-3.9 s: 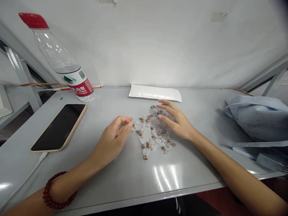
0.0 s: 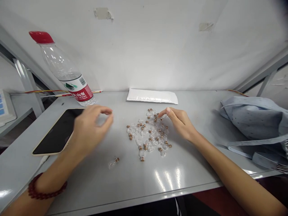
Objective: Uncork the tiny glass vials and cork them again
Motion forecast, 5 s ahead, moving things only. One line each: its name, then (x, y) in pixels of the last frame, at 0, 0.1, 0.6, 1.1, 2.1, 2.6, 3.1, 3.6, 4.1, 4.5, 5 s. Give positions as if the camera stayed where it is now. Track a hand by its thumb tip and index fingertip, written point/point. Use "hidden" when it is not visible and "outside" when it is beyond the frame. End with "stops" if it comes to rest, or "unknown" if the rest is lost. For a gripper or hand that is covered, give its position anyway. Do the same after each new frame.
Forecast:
left hand: (110, 115)/(112, 113) (99, 109)/(99, 105) (122, 161)/(119, 155) (112, 166)/(117, 161) unknown
right hand: (166, 108)/(158, 118) (165, 109)/(159, 118) (163, 113)/(159, 119) (158, 120)/(154, 124) (156, 125)/(150, 127) outside (106, 210)/(102, 204) (124, 170)/(126, 162) unknown

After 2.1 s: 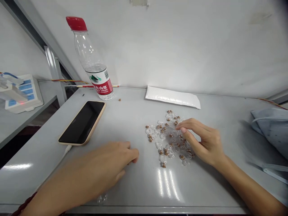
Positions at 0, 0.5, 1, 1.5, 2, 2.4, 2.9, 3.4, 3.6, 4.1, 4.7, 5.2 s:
small brown cork: hidden hidden hidden hidden hidden hidden hidden hidden hidden (152, 126) (140, 116) (137, 111)
tiny clear glass vial: hidden hidden hidden hidden hidden hidden hidden hidden hidden (156, 129) (174, 123) (177, 120)
right hand: (184, 131)/(177, 132) outside (118, 203)/(113, 196) (135, 167)/(138, 160) unknown

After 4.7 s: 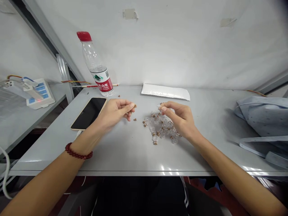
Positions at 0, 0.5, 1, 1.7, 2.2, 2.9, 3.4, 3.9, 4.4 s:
small brown cork: (135, 106) (133, 103) (114, 99) stops
tiny clear glass vial: (160, 107) (162, 105) (154, 114) hidden hidden hidden hidden hidden hidden
small brown cork: hidden hidden hidden hidden hidden (150, 122) (153, 123) (142, 121) hidden
left hand: (139, 106)/(138, 111) (134, 102)/(135, 105) (137, 110)/(136, 114) (146, 125)/(146, 121) (144, 117)/(144, 118) (151, 123)/(149, 125) (152, 123)/(148, 126) (143, 122)/(144, 122) (149, 124)/(150, 125)
right hand: (161, 108)/(158, 114) (166, 105)/(162, 110) (158, 114)/(155, 116) (156, 121)/(152, 121) (161, 120)/(153, 118) (156, 120)/(151, 124) (158, 123)/(158, 128) (157, 120)/(155, 122) (153, 128)/(150, 127)

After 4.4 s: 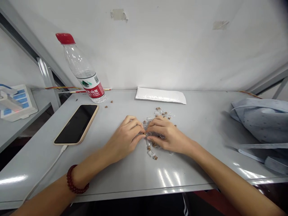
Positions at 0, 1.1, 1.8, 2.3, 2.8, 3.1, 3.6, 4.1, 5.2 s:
small brown cork: (145, 133) (138, 132) hidden hidden hidden hidden hidden hidden hidden
left hand: (144, 133)/(146, 134) (139, 133)/(139, 134) (146, 145)/(145, 150) (143, 139)/(146, 134) (141, 133)/(140, 131) (134, 130)/(136, 129) (139, 129)/(139, 131) (137, 128)/(141, 122) (136, 131)/(140, 126)
right hand: (149, 137)/(146, 136) (155, 132)/(150, 130) (154, 136)/(147, 139) (151, 143)/(153, 146) (153, 140)/(151, 144) (155, 137)/(154, 139) (147, 135)/(147, 132) (144, 135)/(139, 132) (150, 131)/(145, 127)

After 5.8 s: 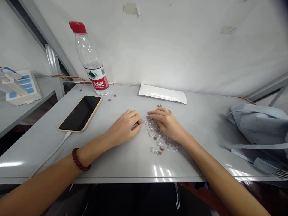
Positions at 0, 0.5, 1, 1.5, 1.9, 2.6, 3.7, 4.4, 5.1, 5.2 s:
tiny clear glass vial: hidden hidden (149, 120) (149, 125) (154, 116) hidden hidden hidden hidden hidden
small brown cork: hidden hidden hidden (146, 125) (138, 118) hidden hidden hidden hidden hidden
small brown cork: hidden hidden hidden hidden hidden hidden (147, 124) (138, 120) hidden hidden
tiny clear glass vial: hidden hidden hidden hidden hidden hidden (150, 125) (156, 123) hidden hidden
left hand: (139, 124)/(140, 126) (139, 122)/(142, 123) (146, 124)/(147, 123) (146, 124)/(142, 132) (137, 119)/(139, 121) (141, 127)/(144, 130) (147, 126)/(145, 132) (137, 120)/(137, 124) (140, 122)/(141, 126) (139, 122)/(141, 125)
right hand: (159, 118)/(147, 117) (157, 119)/(150, 116) (153, 120)/(147, 119) (155, 123)/(150, 126) (157, 116)/(154, 119) (161, 123)/(161, 126) (152, 125)/(148, 127) (156, 124)/(158, 128) (167, 119)/(165, 120) (167, 121)/(166, 121)

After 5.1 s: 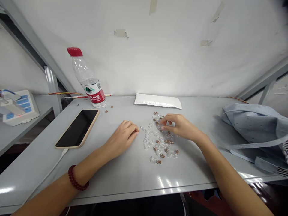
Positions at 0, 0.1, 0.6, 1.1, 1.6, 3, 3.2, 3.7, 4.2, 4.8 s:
small brown cork: hidden hidden hidden (143, 133) (133, 131) hidden hidden hidden hidden hidden
tiny clear glass vial: hidden hidden hidden hidden hidden (147, 133) (149, 134) (147, 135) (146, 135) (153, 129)
small brown cork: hidden hidden hidden hidden hidden hidden (145, 134) hidden hidden (131, 133)
left hand: (137, 131)/(138, 135) (136, 131)/(138, 135) (136, 130)/(139, 134) (144, 135)/(143, 143) (130, 131)/(133, 131) (142, 135)/(145, 136) (144, 137)/(147, 136) (142, 133)/(144, 136) (143, 134)/(141, 140) (131, 130)/(129, 133)
right hand: (163, 126)/(162, 127) (163, 127)/(162, 128) (162, 130)/(159, 132) (150, 135)/(146, 138) (153, 134)/(152, 135) (150, 136)/(148, 134) (146, 138)/(145, 137) (147, 136)/(145, 137) (147, 136)/(145, 136) (155, 128)/(155, 130)

